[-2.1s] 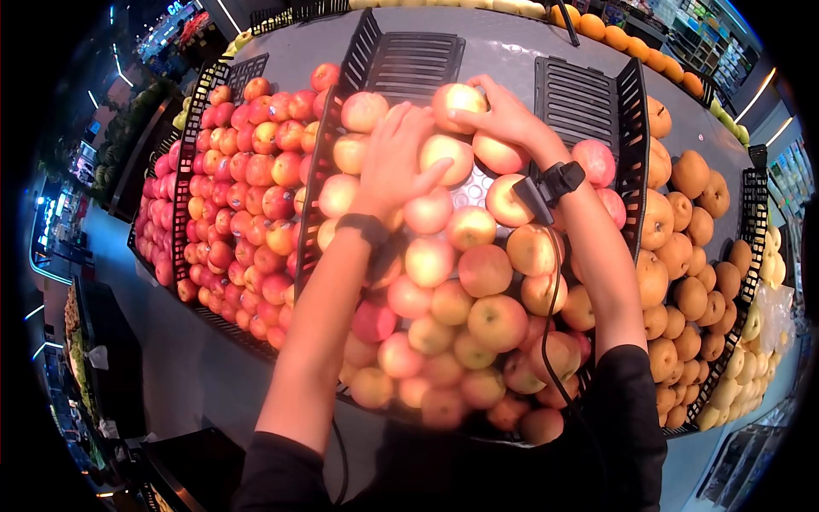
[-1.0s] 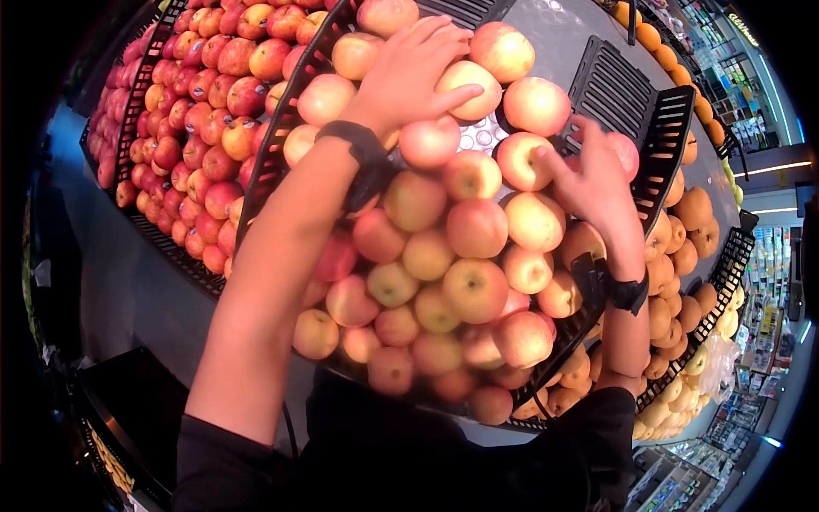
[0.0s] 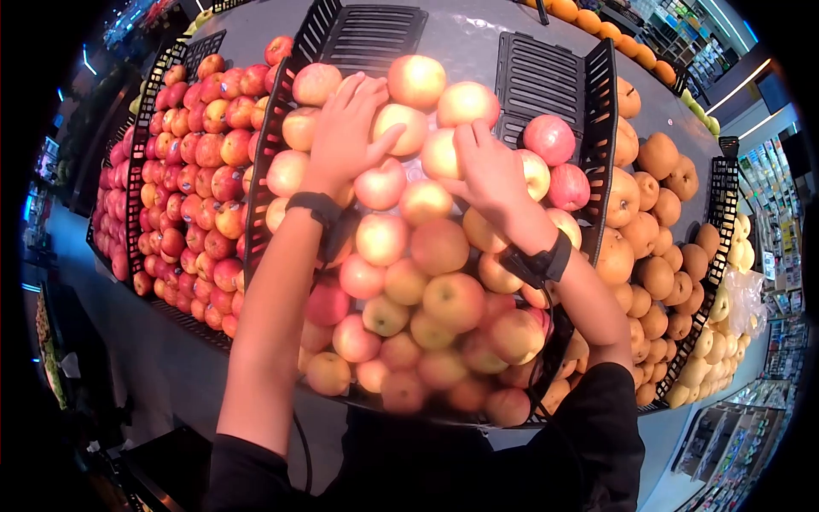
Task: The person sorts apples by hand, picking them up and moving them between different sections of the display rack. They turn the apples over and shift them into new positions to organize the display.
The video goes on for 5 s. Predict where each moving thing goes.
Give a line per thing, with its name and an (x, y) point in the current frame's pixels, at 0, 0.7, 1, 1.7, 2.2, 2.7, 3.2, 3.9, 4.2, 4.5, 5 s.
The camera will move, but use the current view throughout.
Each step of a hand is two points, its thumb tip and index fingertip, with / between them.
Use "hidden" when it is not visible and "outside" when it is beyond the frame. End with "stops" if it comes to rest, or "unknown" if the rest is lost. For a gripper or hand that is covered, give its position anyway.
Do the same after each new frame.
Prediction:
peach-colored apple: (529, 175) (529, 175) (529, 175) (529, 175) (529, 175) (509, 173) (506, 160) (510, 173) stops
bright pink apple: (548, 140) (548, 140) (548, 140) (548, 140) (548, 140) (548, 140) (548, 140) (548, 140) (546, 138) (523, 129) (521, 133)
left hand: (399, 125)/(386, 91) (399, 127)/(387, 92) (403, 136)/(397, 87) (482, 178)/(488, 125) (480, 174)/(482, 129) (477, 171)/(484, 127) (478, 173)/(485, 126) (483, 190)/(507, 145) (483, 189)/(507, 152) (485, 195)/(502, 154) (485, 194)/(496, 156)
right hand: (444, 177)/(459, 144) (477, 132)/(477, 83) (499, 154)/(483, 88) (554, 160)/(562, 130) (536, 149)/(526, 102) (511, 200)/(504, 164) (521, 169)/(524, 144) (510, 179)/(519, 149) (550, 135)/(568, 120) (511, 123)/(519, 106) (542, 135)/(535, 112)

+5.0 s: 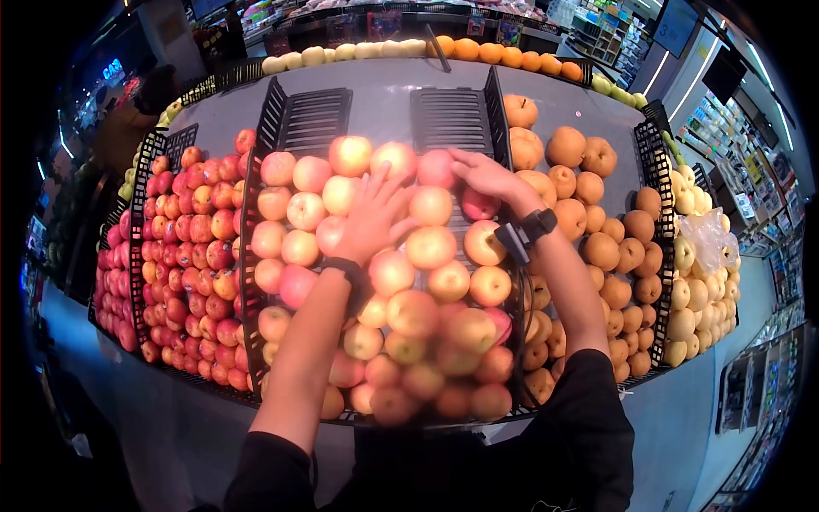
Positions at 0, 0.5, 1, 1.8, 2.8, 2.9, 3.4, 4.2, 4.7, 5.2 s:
deep pink-red apple: (480, 202) (475, 201) (468, 199) (475, 206) (475, 206) (475, 206) (475, 200) (478, 202) (478, 202) (485, 185)
left hand: (415, 223)/(416, 192) (414, 219)/(405, 193) (413, 219)/(405, 195) (429, 273)/(455, 243) (430, 263)/(446, 228) (434, 269)/(445, 235) (440, 293)/(446, 234) (449, 273)/(441, 243) (459, 226)/(478, 208) (476, 192)/(481, 168)
right hand: (453, 165)/(446, 149) (476, 203)/(480, 202) (475, 199)/(469, 191) (434, 292)/(439, 251) (435, 297)/(427, 276) (443, 295)/(437, 281) (475, 223)/(469, 198) (481, 243)/(485, 223) (458, 256)/(488, 215) (479, 275)/(480, 226)

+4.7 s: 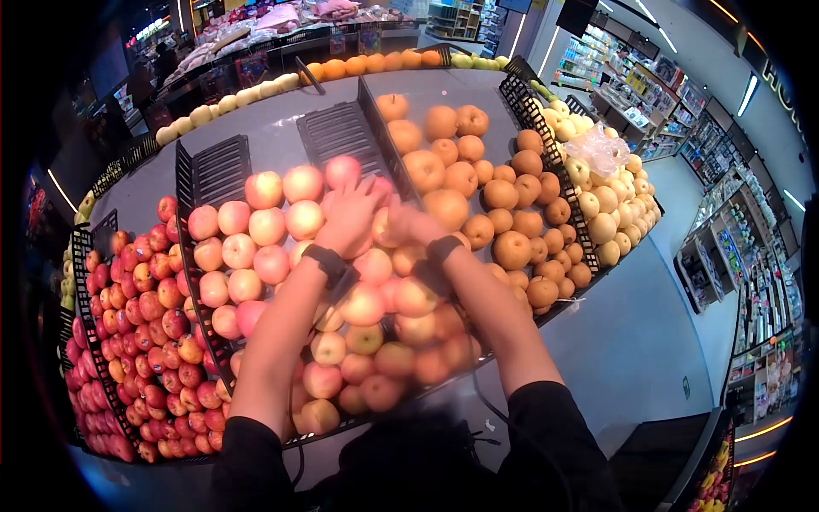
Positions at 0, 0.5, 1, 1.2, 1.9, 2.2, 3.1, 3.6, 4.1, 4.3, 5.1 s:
golden apple: (388, 227) (384, 227) (388, 217) (388, 214) (397, 212) (399, 208) (397, 204) (389, 190) stops
yellow-orange apple: (408, 260) hidden hidden hidden (408, 258) (410, 257) (404, 241) (392, 229) (397, 224) stops
red-green apple: (415, 296) (415, 296) (415, 296) (415, 296) (415, 296) (415, 296) (415, 296) (415, 296) (410, 299) (415, 298) (407, 254)
left hand: (370, 215)/(380, 193) (375, 184)/(372, 164) (362, 201)/(387, 168) (370, 224)/(387, 184) (386, 225)/(383, 193) (387, 223)/(382, 193) (383, 222)/(400, 188) (374, 242)/(400, 194) (392, 243)/(408, 202) (393, 241)/(406, 206) (388, 234)/(400, 204)
right hand: (378, 242)/(391, 200) (401, 250)/(387, 210) (404, 238)/(390, 196) (404, 238)/(393, 195) (412, 254)/(404, 246) (418, 256)/(405, 235) (403, 262)/(408, 227) (394, 251)/(403, 214) (408, 317)/(396, 286) (423, 317)/(404, 285) (400, 275)/(408, 241)

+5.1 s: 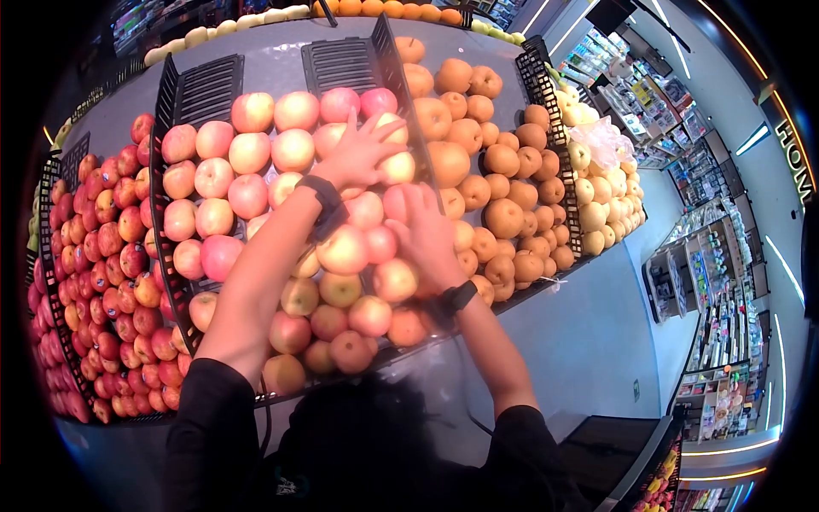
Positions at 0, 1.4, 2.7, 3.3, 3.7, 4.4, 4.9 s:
large orange-red apple: (342, 250) hidden (266, 350) (336, 292) (353, 246) (385, 260) (367, 250)
left hand: (383, 178)/(402, 148) (366, 266)/(395, 244) (250, 354)/(245, 328) (331, 302)/(292, 234) (319, 235)/(310, 194) (306, 218)/(319, 188) (322, 226)/(329, 197)
right hand: (391, 223)/(406, 187) (372, 282)/(405, 270) (370, 332)/(359, 302) (325, 348)/(315, 265) (329, 280)/(367, 225) (392, 300)/(369, 250) (390, 268)/(363, 231)

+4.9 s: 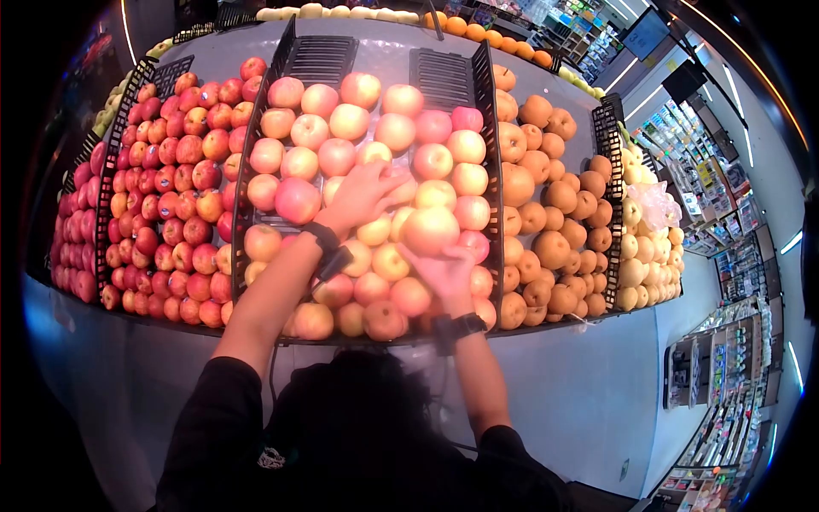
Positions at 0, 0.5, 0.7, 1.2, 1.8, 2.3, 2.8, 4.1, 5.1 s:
large orange-red apple: (430, 232) (435, 235) (457, 202) (450, 90) (436, 95) stops
left hand: (396, 200)/(410, 178) (396, 202)/(405, 181) (395, 200)/(410, 180) (398, 199)/(408, 177) (396, 202)/(406, 175) (410, 208)/(401, 167) (403, 203)/(404, 169) (391, 333)/(384, 299) (344, 235)/(343, 240)
right hand: (447, 250)/(431, 215) (460, 231)/(435, 219) (477, 192)/(458, 183) (441, 88)/(460, 79) (427, 104)/(443, 78) (427, 210)/(438, 181) (433, 214)/(437, 187) (473, 306)/(478, 302) (356, 263)/(353, 239)

